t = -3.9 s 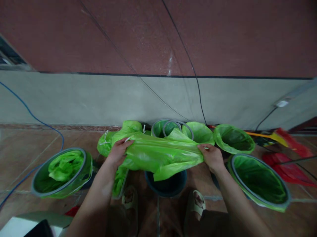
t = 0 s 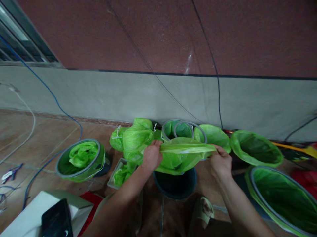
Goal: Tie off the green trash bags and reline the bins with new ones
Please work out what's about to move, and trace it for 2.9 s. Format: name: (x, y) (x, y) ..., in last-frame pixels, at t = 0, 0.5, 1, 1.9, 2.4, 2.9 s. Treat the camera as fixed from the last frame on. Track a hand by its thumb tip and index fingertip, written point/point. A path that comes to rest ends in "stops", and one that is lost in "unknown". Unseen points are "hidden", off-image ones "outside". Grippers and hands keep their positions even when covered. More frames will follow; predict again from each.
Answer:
empty green plastic trash bag: (181, 155) (190, 145) (178, 162) (181, 165) (178, 143) (189, 107)
left hand: (160, 154)/(164, 146) (137, 137)/(133, 123) (155, 150)/(156, 149) (162, 152)/(169, 145) (134, 136)/(139, 130) (117, 158)/(123, 154)
right hand: (210, 149)/(207, 146) (254, 155)/(249, 145) (205, 173)/(203, 174) (202, 153)/(197, 144) (226, 151)/(221, 144) (225, 172)/(214, 164)

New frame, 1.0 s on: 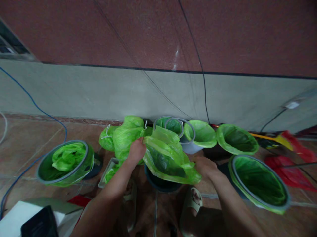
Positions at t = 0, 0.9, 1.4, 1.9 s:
empty green plastic trash bag: (168, 158) (170, 161) (167, 140) (175, 104)
left hand: (145, 148)/(146, 147) (152, 150)/(158, 142) (123, 136)/(127, 128) (102, 159)/(108, 154)
right hand: (193, 167)/(191, 168) (190, 148)/(185, 140) (210, 145)/(206, 139) (209, 164)/(200, 157)

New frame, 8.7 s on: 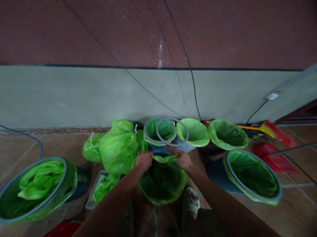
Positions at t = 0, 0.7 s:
left hand: (151, 158)/(153, 160) (146, 152)/(148, 153)

